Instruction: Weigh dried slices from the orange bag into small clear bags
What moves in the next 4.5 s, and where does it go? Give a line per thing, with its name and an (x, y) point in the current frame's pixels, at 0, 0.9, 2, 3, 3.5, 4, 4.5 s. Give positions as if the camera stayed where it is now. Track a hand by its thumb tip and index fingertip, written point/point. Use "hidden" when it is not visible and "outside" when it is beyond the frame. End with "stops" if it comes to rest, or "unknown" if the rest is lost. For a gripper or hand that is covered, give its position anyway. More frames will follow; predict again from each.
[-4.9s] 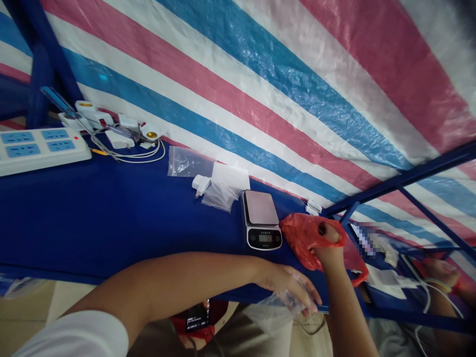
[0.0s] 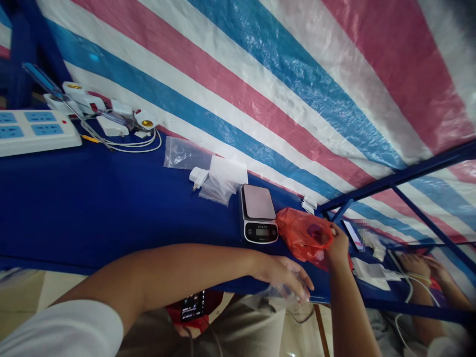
small clear zip bag: (277, 295) (277, 293) (280, 295) (294, 278) (303, 278) (306, 278) (309, 273)
bunch of pale dried slices: hidden hidden hidden (284, 286) (289, 281) (294, 278) (295, 272)
left hand: (310, 308)/(311, 292) (311, 294)/(310, 281) unknown
right hand: (318, 228)/(318, 227) (315, 251)/(317, 268) (301, 271)/(298, 266) (318, 263)/(310, 245) (328, 261)/(318, 248) (331, 261)/(323, 248) unknown

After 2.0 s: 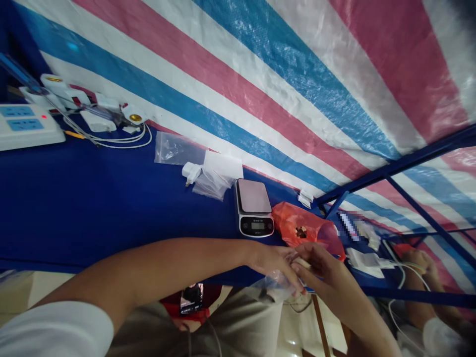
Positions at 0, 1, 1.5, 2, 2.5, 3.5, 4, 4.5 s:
small clear zip bag: (274, 287) (288, 269) (297, 268) (300, 268) (303, 263) (289, 270) (289, 269) (292, 235)
bunch of pale dried slices: hidden (278, 277) (283, 272) (288, 269) (289, 263) (275, 272) (277, 271) (279, 229)
right hand: (294, 262)/(292, 257) (311, 253)/(304, 236) (321, 251)/(312, 239) (324, 252)/(317, 239) unknown

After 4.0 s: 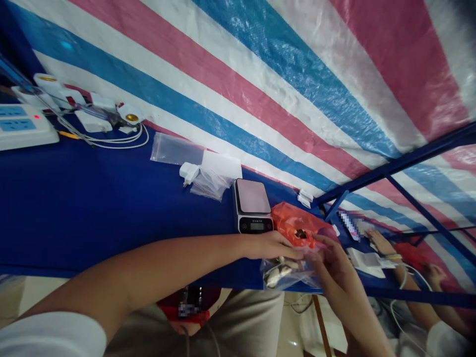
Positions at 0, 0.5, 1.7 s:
small clear zip bag: (290, 271) (292, 236) (281, 229)
bunch of pale dried slices: (277, 273) (280, 230) (274, 228)
right hand: (311, 255)/(313, 237) (329, 229)/(335, 221) (303, 234)/(297, 224)

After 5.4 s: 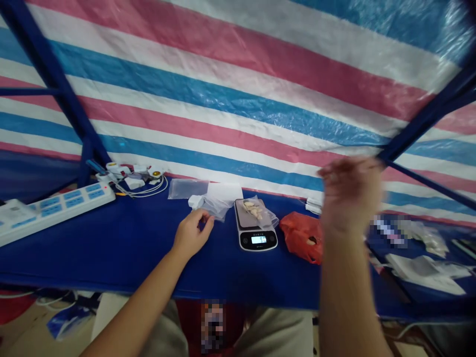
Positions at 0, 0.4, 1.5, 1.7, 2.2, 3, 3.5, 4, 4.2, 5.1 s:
left hand: (211, 218)/(208, 222) (208, 215)/(205, 204) (216, 223)/(198, 239) (212, 220)/(201, 239) (207, 220)/(213, 230) (211, 220)/(201, 238) (202, 227)/(203, 239) (209, 221)/(213, 223) (212, 222)/(216, 226) (214, 229)/(219, 233)

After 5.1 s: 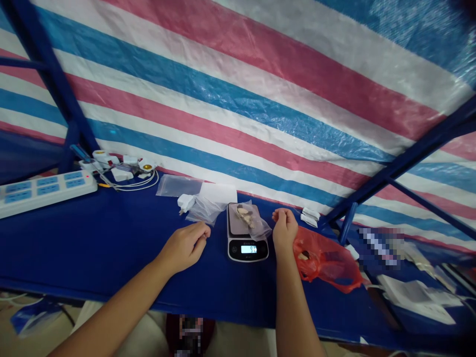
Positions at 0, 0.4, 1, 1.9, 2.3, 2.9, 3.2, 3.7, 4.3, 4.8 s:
orange plastic bag: (326, 258) (326, 258) (326, 258) (326, 258) (326, 258) (326, 258) (310, 249) (308, 250) (307, 251) (304, 253)
left hand: (201, 236)/(206, 240) (201, 236)/(206, 241) (200, 237)/(205, 242) (201, 237)/(207, 241) (238, 221)/(245, 221) (243, 214)/(248, 213) stops
right hand: (281, 210)/(275, 212) (279, 210)/(274, 213) (276, 213)/(273, 212) (270, 236)/(265, 220) (273, 229)/(269, 215) (334, 279)/(346, 275) (321, 264)/(319, 256) unknown

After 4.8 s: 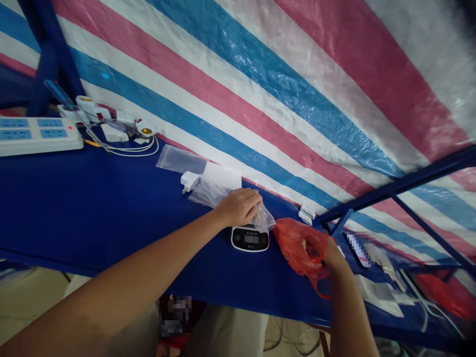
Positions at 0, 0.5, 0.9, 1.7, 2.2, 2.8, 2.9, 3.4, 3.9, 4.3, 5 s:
small clear zip bag: (263, 218) (262, 218) (252, 205) (265, 214) stops
orange plastic bag: (303, 249) (311, 254) (323, 260) stops
dark dried slice: hidden hidden (279, 238) (263, 198) (270, 199) (264, 209) stops
left hand: (254, 205)/(258, 207) (254, 204)/(258, 206) (281, 247)/(274, 235) (259, 193)/(252, 202) (262, 194)/(253, 203) (251, 185)/(247, 193) stops

